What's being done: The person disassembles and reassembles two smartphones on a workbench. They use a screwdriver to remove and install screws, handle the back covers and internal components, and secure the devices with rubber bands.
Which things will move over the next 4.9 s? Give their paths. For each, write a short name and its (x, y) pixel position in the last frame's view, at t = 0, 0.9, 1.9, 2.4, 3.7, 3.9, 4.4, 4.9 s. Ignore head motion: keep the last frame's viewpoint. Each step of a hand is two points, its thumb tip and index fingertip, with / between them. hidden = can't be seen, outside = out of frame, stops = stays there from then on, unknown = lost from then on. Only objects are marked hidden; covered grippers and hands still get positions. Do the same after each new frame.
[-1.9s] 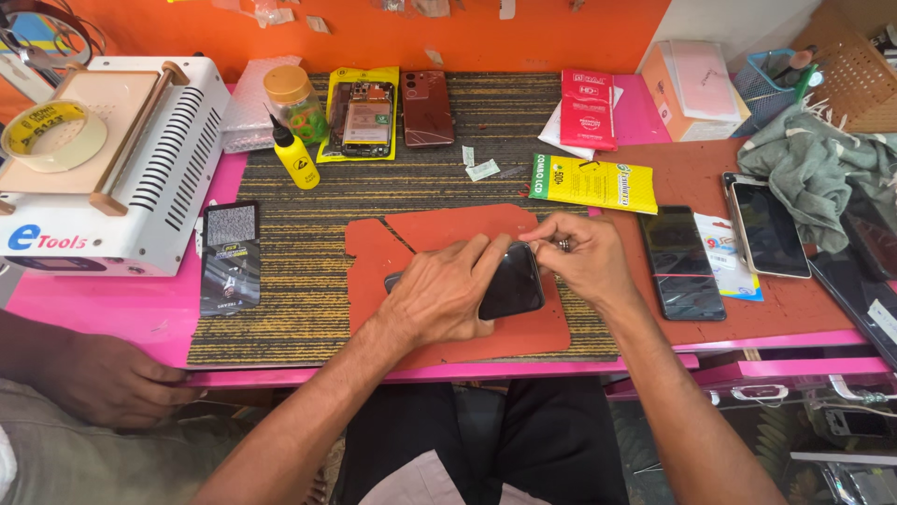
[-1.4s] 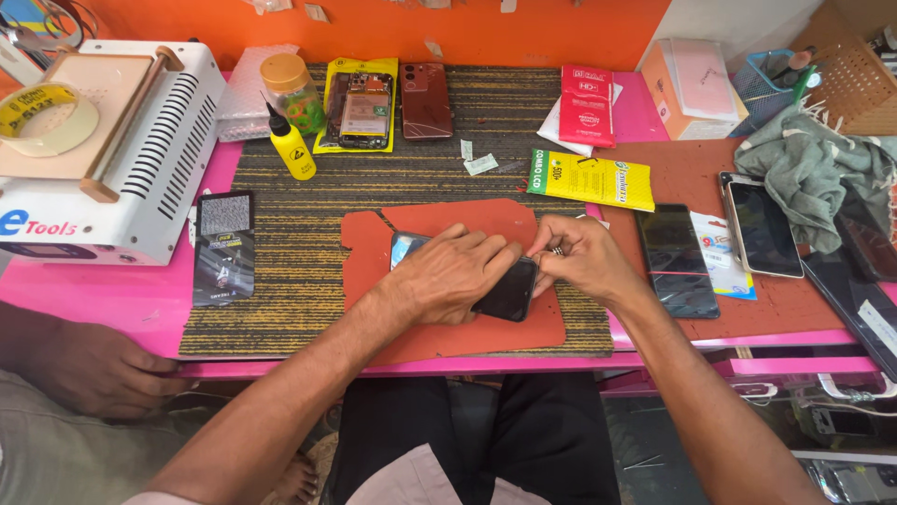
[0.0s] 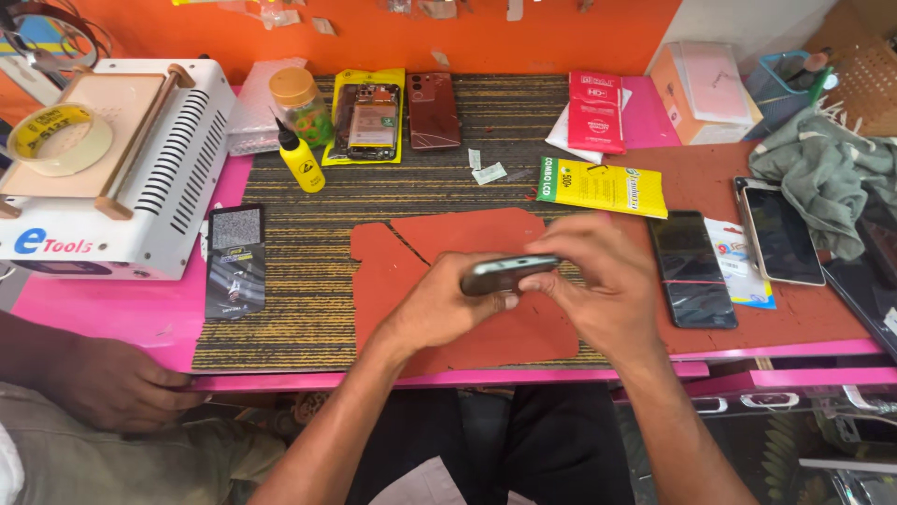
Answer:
black smartphone body: (505, 274) (506, 282) (516, 266) (467, 282) (451, 273) (472, 278) (465, 270) (450, 278)
mint green phone back cover: (507, 271) (509, 288) (517, 272) (467, 285) (451, 271) (472, 278) (465, 270) (450, 276)
left hand: (509, 303)/(522, 272) (488, 296)/(517, 254) (499, 281)/(518, 257) (475, 287)/(479, 273) (416, 294)/(426, 274) (414, 296)/(426, 280) (420, 294)/(416, 286) (413, 267)/(420, 256)
right hand: (528, 284)/(546, 252) (525, 281)/(570, 282) (535, 268)/(558, 275) (530, 271)/(535, 276) (462, 289)/(475, 275) (429, 304)/(422, 288) (401, 308)/(394, 291) (489, 324)/(485, 230)

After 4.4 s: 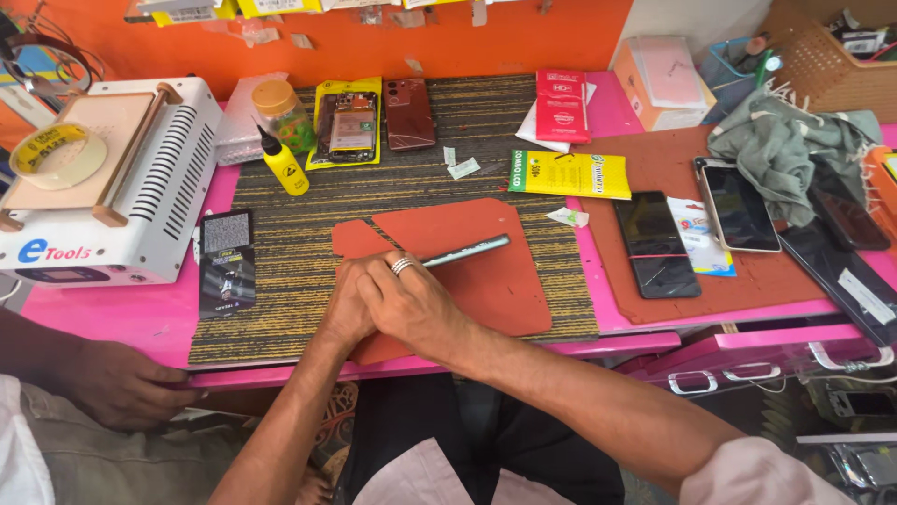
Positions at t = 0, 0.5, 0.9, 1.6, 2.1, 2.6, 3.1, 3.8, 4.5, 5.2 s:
black smartphone body: (443, 258) (429, 266) (439, 228) (455, 223) (450, 233) (467, 246) (467, 246) (463, 254) (439, 234) (441, 229)
mint green phone back cover: (443, 258) (429, 264) (443, 226) (463, 222) (466, 230) (477, 249) (472, 250) (467, 259) (453, 232) (452, 225)
left hand: (403, 284)/(399, 277) (393, 257)/(400, 248) (396, 205)/(421, 199) (467, 243)/(435, 199) (469, 264)/(452, 220) (473, 286)/(445, 212) (457, 303)/(427, 214) (434, 317)/(434, 219) (452, 258)/(428, 211) (459, 242)/(409, 188)
right hand: (383, 296)/(375, 280) (468, 308)/(457, 218) (463, 272)/(457, 214) (469, 287)/(467, 220) (479, 291)/(460, 238) (502, 212)/(495, 187) (518, 212)/(508, 203) (520, 237)/(518, 234) (488, 252)/(482, 219) (464, 289)/(465, 217)

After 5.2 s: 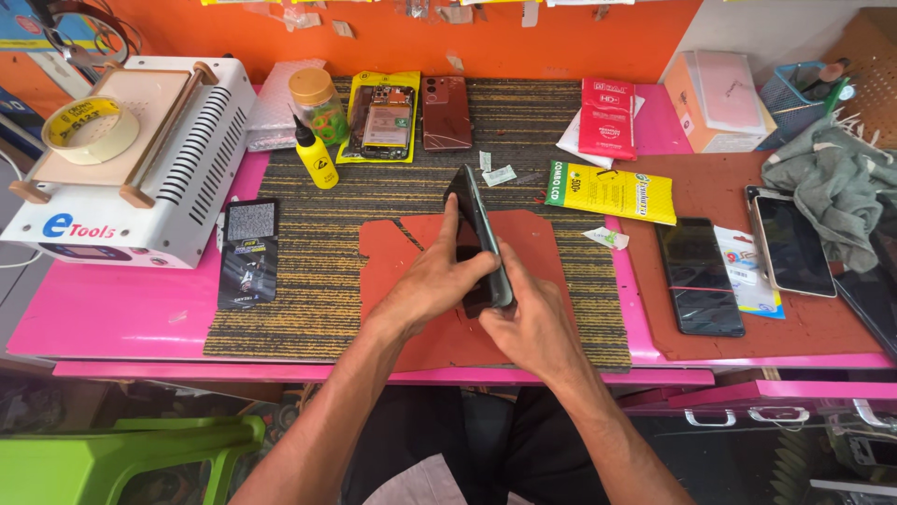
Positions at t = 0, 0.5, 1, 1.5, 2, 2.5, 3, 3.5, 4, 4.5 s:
black smartphone body: (474, 243) (458, 247) (455, 252) (474, 303) (475, 312) (482, 306) (471, 301) stops
mint green phone back cover: (486, 240) (490, 244) (463, 248) (474, 301) (474, 309) (480, 300) (470, 255) (462, 244) stops
left hand: (494, 260)/(443, 197) (469, 263)/(437, 207) (475, 265)/(466, 221) (454, 297)/(496, 269) (466, 326)/(484, 266) (474, 333)/(475, 286) (456, 246)/(470, 233) (430, 254)/(450, 219) (492, 283)/(489, 289) (500, 273)/(490, 281)
right hand: (493, 307)/(501, 233) (507, 301)/(512, 232) (482, 318)/(479, 273) (562, 253)/(561, 248) (558, 254)/(559, 247) (556, 253)/(557, 246) (551, 256)/(549, 249) (544, 263)/(536, 254) (543, 262)/(536, 253) (532, 271)/(526, 256)

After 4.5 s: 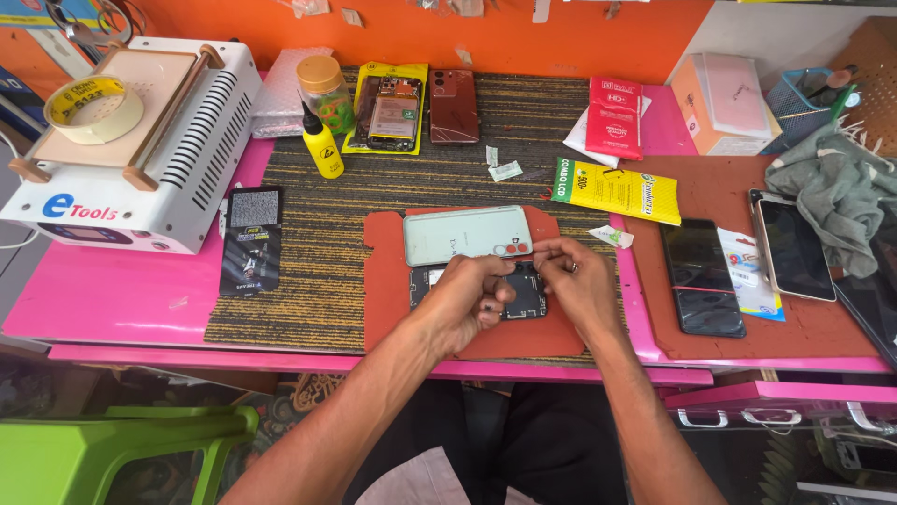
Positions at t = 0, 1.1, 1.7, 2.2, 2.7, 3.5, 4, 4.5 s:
left hand: (509, 265)/(499, 273) (437, 263)/(439, 253) (493, 278)/(494, 269) (500, 264)/(491, 252) (430, 217)/(419, 215) (616, 457)/(694, 404) outside outside
right hand: (539, 264)/(534, 250) (546, 220)/(546, 209) (547, 225)/(545, 216) (545, 227)/(543, 218) (547, 229)/(542, 220) (549, 196)/(549, 197) (546, 176)/(552, 171) (521, 180)/(525, 172)

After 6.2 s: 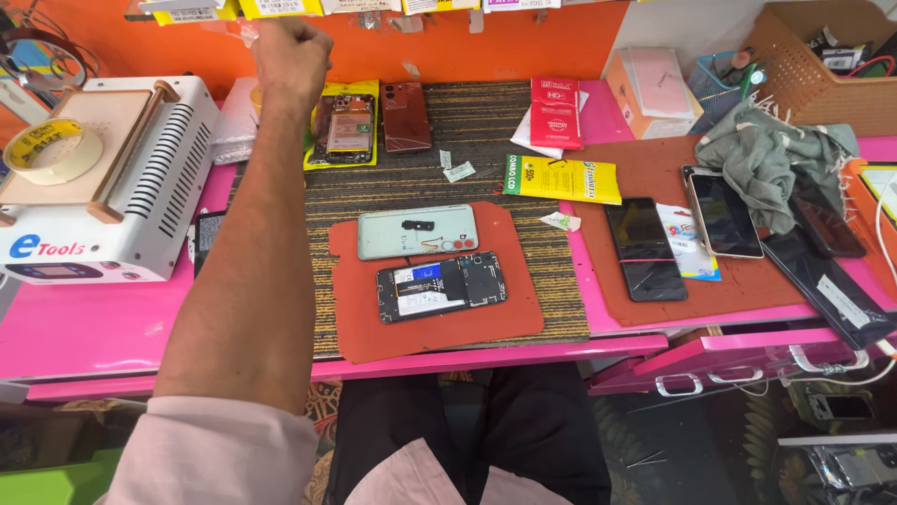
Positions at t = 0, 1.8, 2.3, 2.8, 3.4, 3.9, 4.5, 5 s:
silver precision screwdriver: hidden hidden (484, 219) (478, 212) (504, 205) (481, 203) (477, 205) (463, 202)
left hand: (320, 41)/(323, 47) (451, 294)/(432, 229) (475, 256)/(468, 236) (465, 249)/(466, 236) (444, 245)/(449, 229) (451, 251)/(451, 243) stops

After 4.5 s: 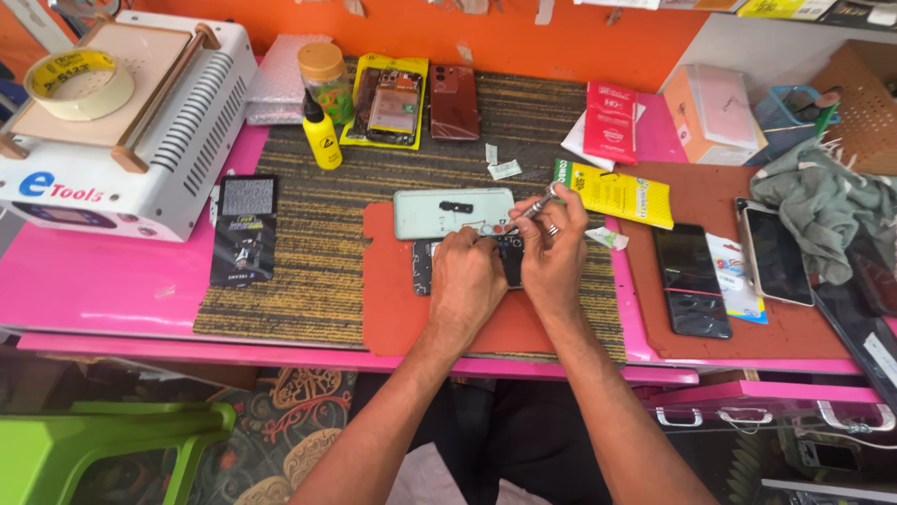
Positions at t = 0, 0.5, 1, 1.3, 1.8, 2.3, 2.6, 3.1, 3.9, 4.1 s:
silver precision screwdriver: (533, 209) (517, 204) (515, 198) (519, 203) (513, 203) (510, 199) (517, 199) (523, 194) (522, 193) (532, 198)
left hand: (493, 253)/(492, 246) (490, 258)/(490, 248) (491, 256)/(492, 251) (494, 252)/(495, 248) (494, 252)/(494, 244) (494, 256)/(492, 245) (495, 254)/(493, 245) (493, 255)/(489, 249) (500, 247)/(495, 230) (500, 242)/(500, 229)
right hand: (521, 217)/(560, 187) (494, 212)/(533, 170) (491, 214)/(529, 163) (500, 208)/(532, 161) (506, 202)/(523, 157) (501, 209)/(515, 163) (508, 203)/(530, 160) (505, 210)/(542, 164) (509, 209)/(536, 164) (529, 202)/(555, 161)

